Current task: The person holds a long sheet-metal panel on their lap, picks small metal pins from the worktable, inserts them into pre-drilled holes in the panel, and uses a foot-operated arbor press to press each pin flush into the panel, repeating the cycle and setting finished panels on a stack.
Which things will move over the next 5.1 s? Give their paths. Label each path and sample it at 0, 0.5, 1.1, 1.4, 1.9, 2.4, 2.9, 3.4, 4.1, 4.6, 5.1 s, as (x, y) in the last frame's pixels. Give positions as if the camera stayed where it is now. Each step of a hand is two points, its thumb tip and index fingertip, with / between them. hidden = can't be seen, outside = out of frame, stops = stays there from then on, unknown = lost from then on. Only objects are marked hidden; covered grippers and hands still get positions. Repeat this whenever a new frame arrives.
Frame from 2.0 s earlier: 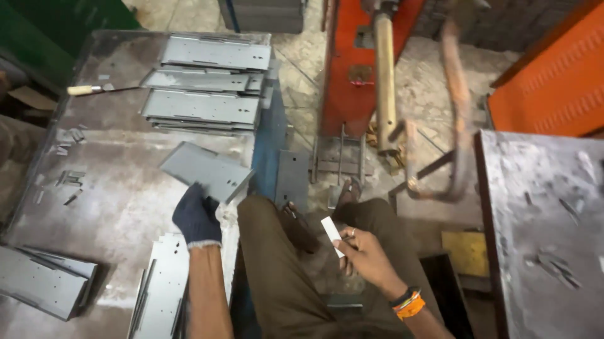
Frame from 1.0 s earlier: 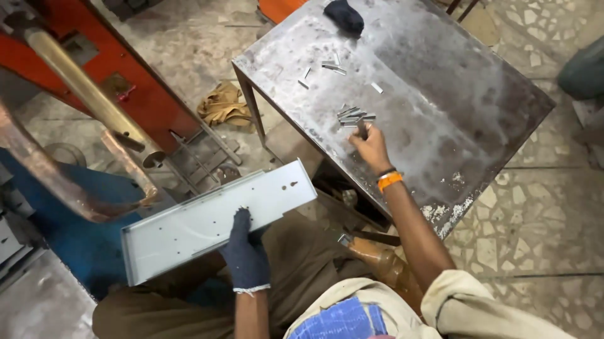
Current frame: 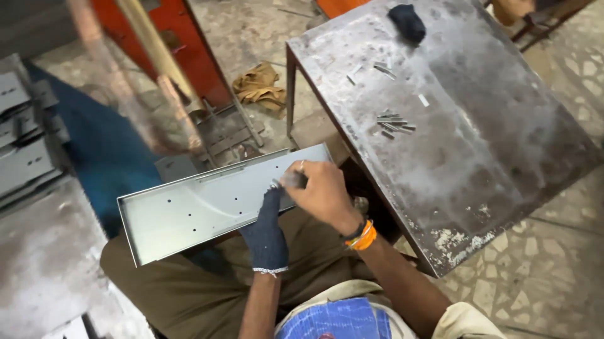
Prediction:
long grey sheet-metal panel: (225, 205) (222, 207) (219, 215) (200, 230) (169, 246) (161, 254) (109, 242) (99, 242) (96, 228) (89, 214) (81, 240)
small flat metal strip: (294, 179) (269, 181) (285, 201) hidden hidden hidden (229, 173) (214, 168) (213, 161) (212, 159) (203, 187)
small metal pin: (278, 183) (267, 195) (261, 190) (291, 147) (257, 159) (247, 162) (202, 146) hidden hidden hidden hidden
left hand: (268, 217)/(274, 188) (260, 220)/(265, 197) (260, 210)/(257, 199) (252, 235)/(246, 210) (225, 255)/(216, 230) (220, 255)/(213, 232) (188, 233)/(178, 212) (174, 233)/(166, 210) (169, 228)/(157, 198) (162, 217)/(150, 188) (152, 235)/(140, 214)
right hand: (285, 180)/(289, 177) (284, 180)/(279, 175) (274, 195)/(268, 188) (304, 159)/(317, 143) (266, 178)/(267, 160) (257, 179)/(255, 159) (214, 165)/(211, 143) (197, 163)/(210, 163) (199, 160)/(201, 142) (209, 169)/(203, 143) (199, 193)/(203, 175)

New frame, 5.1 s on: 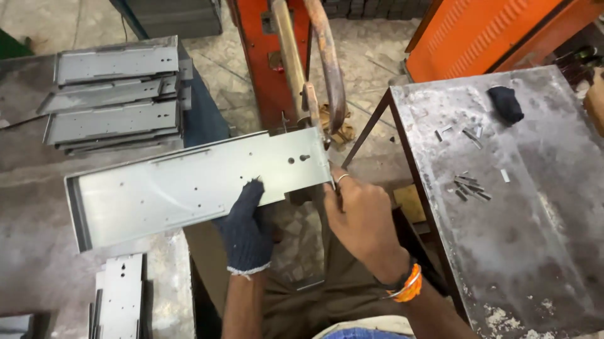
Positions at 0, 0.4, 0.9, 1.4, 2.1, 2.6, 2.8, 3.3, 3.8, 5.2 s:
long grey sheet-metal panel: (200, 187) (130, 291) outside (91, 318) stops
long grey sheet-metal panel: (111, 122) (111, 122) (111, 122) (111, 122) (111, 122) (113, 131) (103, 150) (204, 218) (301, 202) (306, 196)
small flat metal strip: (332, 181) (267, 222) (204, 260) (185, 251) (216, 202) (249, 201) (251, 201) (295, 195) (448, 201) hidden
left hand: (258, 206)/(260, 185) (194, 262)/(188, 245) (109, 316)/(130, 293) (128, 296)/(135, 294) (106, 127)/(114, 131) (102, 136)/(109, 142) (106, 163)/(110, 165) (222, 230)/(220, 221) (350, 211)/(342, 198) (348, 212)/(339, 200)
right hand: (330, 185)/(334, 171) (230, 220)/(247, 223) (208, 272)/(222, 268) (190, 259)/(199, 258) (218, 209)/(221, 214) (250, 207)/(253, 212) (252, 206)/(256, 213) (300, 200)/(294, 201) (447, 206)/(440, 203) (379, 216)/(374, 208)

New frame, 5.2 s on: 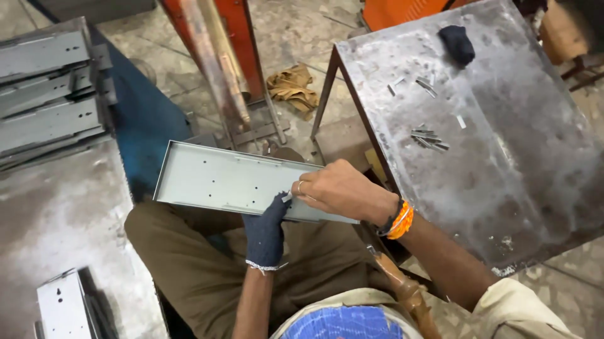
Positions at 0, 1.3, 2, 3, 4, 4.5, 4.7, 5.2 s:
long grey sheet-metal panel: (255, 184) (242, 206) (238, 208) (210, 212) (127, 196) (138, 197) (133, 190) (126, 173)
small flat metal strip: hidden (289, 186) (273, 196) hidden (270, 143) (270, 149) (266, 137) (265, 139)
small metal pin: (288, 197) (279, 196) (264, 191) (312, 149) (256, 122) hidden hidden hidden
left hand: (282, 198)/(274, 186) (281, 209)/(280, 199) (270, 205)/(272, 195) (256, 231)/(247, 208) (208, 198)/(205, 176) (222, 205)/(210, 183) (212, 210)/(207, 179) (212, 192)/(195, 166)
right hand: (303, 200)/(299, 192) (295, 193)/(297, 181) (284, 203)/(283, 198) (318, 168)/(322, 156) (257, 138)/(271, 143) (258, 146)/(274, 153) (260, 144)/(279, 152) (257, 147)/(260, 124)

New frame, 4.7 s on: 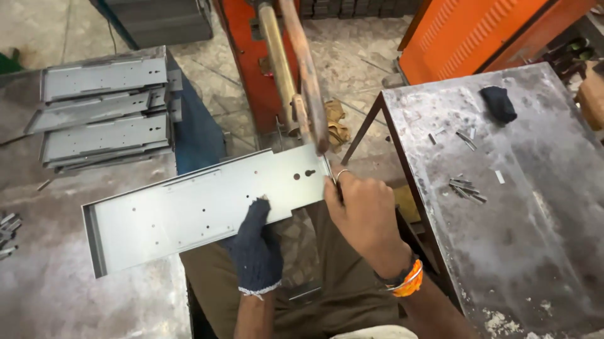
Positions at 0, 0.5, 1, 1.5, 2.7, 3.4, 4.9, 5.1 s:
long grey sheet-metal panel: (208, 209) (206, 195) (212, 198) (154, 251) (123, 313) stops
long grey sheet-metal panel: (106, 139) (106, 139) (106, 139) (106, 139) (106, 139) (125, 183) (265, 217) (264, 213)
small flat metal strip: (331, 176) (332, 179) hidden hidden (148, 216) (190, 217) (464, 190) (471, 196)
left hand: (263, 235)/(264, 206) (266, 218)/(257, 192) (269, 220)/(262, 198) (220, 253)/(218, 231) (103, 166)/(111, 166) (117, 198)/(120, 201) (326, 240)/(322, 227) (307, 240)/(305, 223)
right hand: (326, 182)/(340, 191) (325, 185)/(328, 165) (330, 191)/(333, 185) (264, 213)/(268, 193) (153, 220)/(158, 220) (195, 221)/(198, 223) (462, 194)/(478, 187) (453, 190)/(465, 182)

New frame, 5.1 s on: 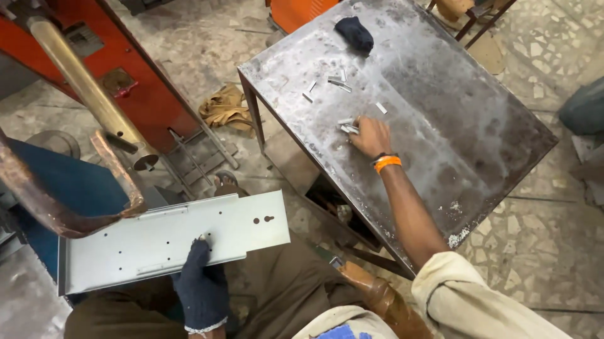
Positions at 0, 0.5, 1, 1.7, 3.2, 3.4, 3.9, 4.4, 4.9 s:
long grey sheet-metal panel: (175, 242) (186, 243) (191, 245) (187, 247) (180, 268) (173, 274) (127, 284) (40, 311) (49, 308)
small flat metal strip: (362, 134) (382, 144) (367, 166) (244, 242) (265, 225) (272, 205) (235, 201) (178, 199) (182, 207)
small metal pin: hidden hidden hidden (219, 236) (237, 211) (255, 182) (217, 183) (158, 184) hidden
left hand: (216, 255)/(206, 239) (233, 261)/(226, 243) (240, 260)/(235, 236) (226, 259)/(224, 236) (229, 252)/(215, 243) (233, 275)/(225, 244) (198, 277)/(186, 256) (147, 276)/(129, 251) (155, 273)/(130, 253)
right hand: (347, 135)/(355, 123) (364, 147)/(372, 151) (356, 166)/(367, 166) (227, 244)/(229, 233) (246, 225)/(237, 217) (261, 202)/(257, 189) (229, 201)/(227, 185) (167, 197)/(188, 201) (167, 205)/(189, 209)

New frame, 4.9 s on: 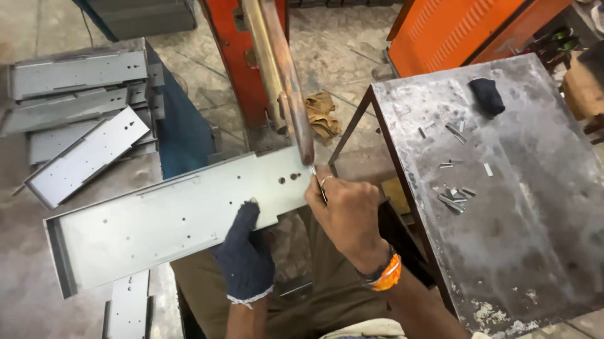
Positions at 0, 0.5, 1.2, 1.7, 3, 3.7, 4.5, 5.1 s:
long grey sheet-metal panel: (181, 220) (175, 204) (188, 198) (96, 321) outside hidden hidden hidden
long grey sheet-metal panel: (87, 156) (87, 156) (87, 156) (87, 156) (66, 173) (141, 252) (315, 221) (311, 220)
small flat metal strip: (319, 186) (311, 173) (322, 181) hidden (169, 241) (247, 216) (459, 208) (437, 198)
small metal pin: hidden hidden hidden hidden hidden hidden (441, 202) (416, 196)
left hand: (258, 230)/(254, 205) (248, 215)/(245, 190) (249, 218)/(250, 191) (181, 271)/(167, 248) (80, 180)/(97, 180) (153, 264)/(153, 255) (316, 250)/(322, 227) (321, 243)/(331, 225)
right hand: (310, 180)/(322, 190) (304, 177)/(313, 164) (314, 184)/(318, 172) (223, 233)/(243, 240) (175, 249)/(173, 249) (249, 226)/(249, 231) (448, 206)/(451, 203) (426, 193)/(425, 199)

